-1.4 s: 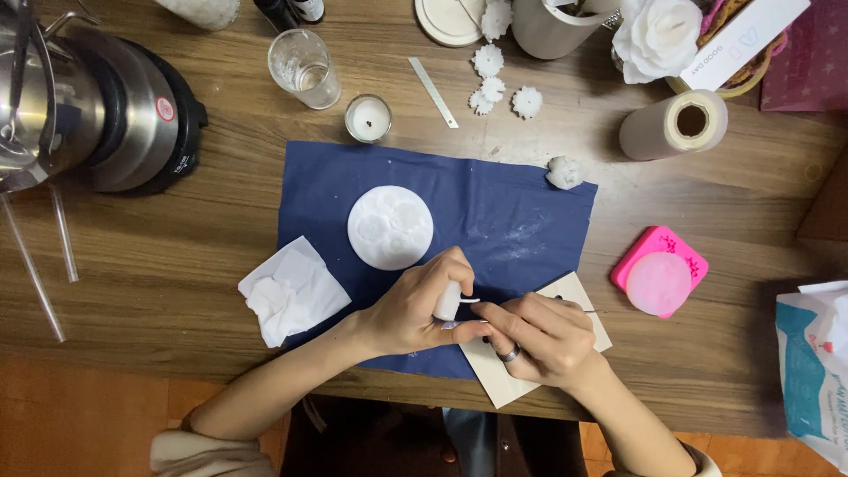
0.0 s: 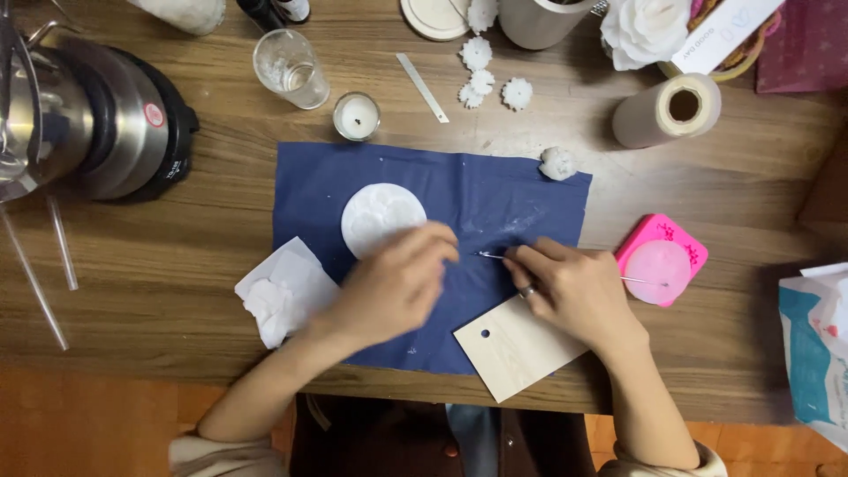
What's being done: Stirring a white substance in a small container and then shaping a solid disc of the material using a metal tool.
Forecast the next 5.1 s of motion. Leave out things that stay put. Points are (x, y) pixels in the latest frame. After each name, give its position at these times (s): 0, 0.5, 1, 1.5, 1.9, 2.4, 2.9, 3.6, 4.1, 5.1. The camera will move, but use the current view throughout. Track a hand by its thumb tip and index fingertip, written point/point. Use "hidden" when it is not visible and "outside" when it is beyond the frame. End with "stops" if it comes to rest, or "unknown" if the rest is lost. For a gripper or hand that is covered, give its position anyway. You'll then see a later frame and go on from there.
round white silicone mold: (383, 220) (387, 229) (341, 213) (284, 198) stops
small white wax disc with wick: hidden hidden hidden (411, 279) (438, 247) (448, 267) (447, 276) (446, 292) (445, 297) (440, 284)
thin metal sculpting tool: (570, 268) (561, 281) (565, 280) (557, 282) (553, 274) (539, 293) (520, 300) (519, 305) (519, 306) (515, 290)
left hand: (434, 265)/(457, 259) (400, 288)/(402, 195) (363, 257)/(367, 181) (456, 295)/(449, 236) (460, 270)/(463, 227) (454, 276)/(477, 249) (472, 303)/(474, 265) (473, 307)/(477, 282) (471, 308)/(474, 284) (480, 308)/(458, 269)
right hand: (514, 267)/(527, 273) (520, 275)/(489, 253) (498, 270)/(488, 239) (510, 266)/(484, 245) (510, 263)/(502, 255) (504, 289)/(492, 279) (486, 301)/(474, 288) (489, 307)/(479, 293) (491, 306)/(482, 296) (488, 291)/(479, 278)

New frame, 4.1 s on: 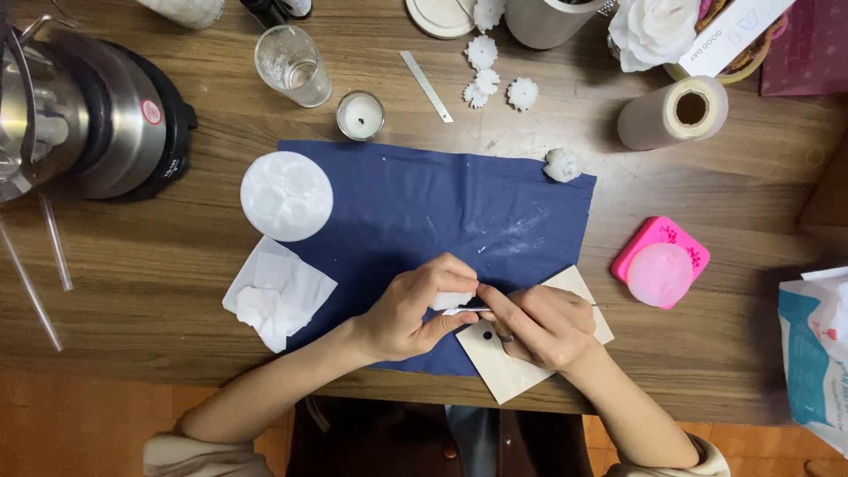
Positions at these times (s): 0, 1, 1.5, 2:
small white wax disc with wick: (450, 298) (445, 285) (438, 293) (434, 292)
left hand: (476, 310)/(480, 285) (485, 309)/(463, 270) (471, 289)/(463, 283) (469, 280)/(462, 281)
right hand: (496, 308)/(486, 297) (494, 292)/(484, 279) (488, 293)/(477, 283) (482, 291)/(476, 282)

